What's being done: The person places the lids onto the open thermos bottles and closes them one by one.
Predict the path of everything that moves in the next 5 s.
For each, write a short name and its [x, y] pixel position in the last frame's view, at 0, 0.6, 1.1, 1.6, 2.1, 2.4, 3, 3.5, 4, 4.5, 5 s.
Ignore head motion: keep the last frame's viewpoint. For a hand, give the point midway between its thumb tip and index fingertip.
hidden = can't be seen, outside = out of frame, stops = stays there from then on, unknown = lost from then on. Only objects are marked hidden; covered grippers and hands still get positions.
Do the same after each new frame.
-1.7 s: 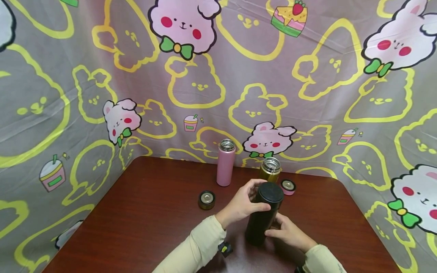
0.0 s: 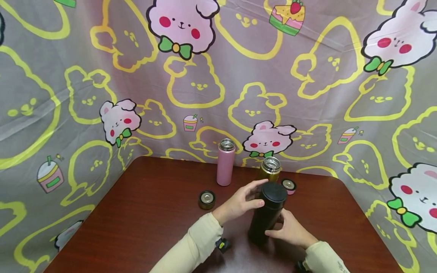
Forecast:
black thermos bottle: [265, 218] [290, 213] [314, 202] [320, 199] stops
black thermos lid: [274, 194] [301, 188] [330, 179] [334, 178] stops
left hand: [266, 191] [235, 205] [213, 206] [203, 208] [204, 209] [205, 209] [210, 209] [214, 203] [216, 197] stops
right hand: [265, 220] [291, 214] [315, 205] [320, 202] [320, 201] [320, 202] [314, 227] [287, 209] [277, 185] [269, 181] [265, 180]

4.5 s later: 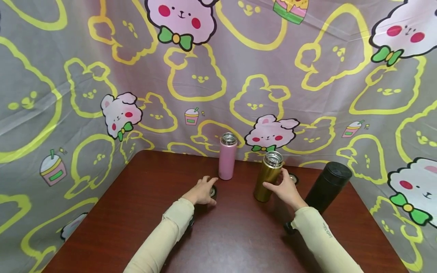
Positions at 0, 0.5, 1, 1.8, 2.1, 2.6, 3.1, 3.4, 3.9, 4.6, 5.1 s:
gold thermos bottle: [268, 177] [268, 177] [266, 179] [263, 192] [260, 199] [256, 207] stops
gold thermos lid: [212, 192] [211, 192] [212, 193] [213, 195] [216, 191] [223, 185] [225, 181] [226, 180] [229, 178] [229, 177] [234, 175]
left hand: [217, 191] [215, 193] [213, 197] [215, 196] [220, 192] [227, 185] [230, 182] [231, 182] [230, 179] [235, 177] [236, 176]
right hand: [270, 175] [267, 175] [265, 177] [262, 192] [258, 198] [253, 207] [253, 206] [253, 207] [254, 207] [257, 205] [257, 205]

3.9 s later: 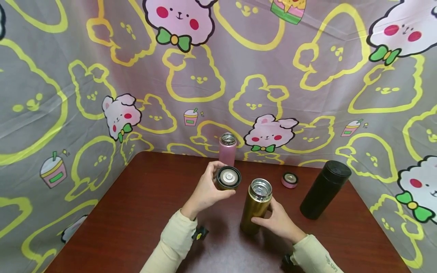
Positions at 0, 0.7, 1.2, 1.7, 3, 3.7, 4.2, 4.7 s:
gold thermos lid: [228, 178] [229, 177] [233, 175] [238, 176] [257, 183] [261, 185] stops
left hand: [230, 179] [234, 177] [235, 176] [242, 177] [258, 183] [263, 185] stops

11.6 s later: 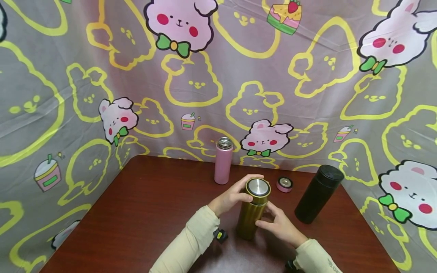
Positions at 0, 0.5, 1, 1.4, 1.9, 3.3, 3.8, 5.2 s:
left hand: [258, 188] [256, 186] [248, 190] [253, 193] [256, 192] [256, 189] stops

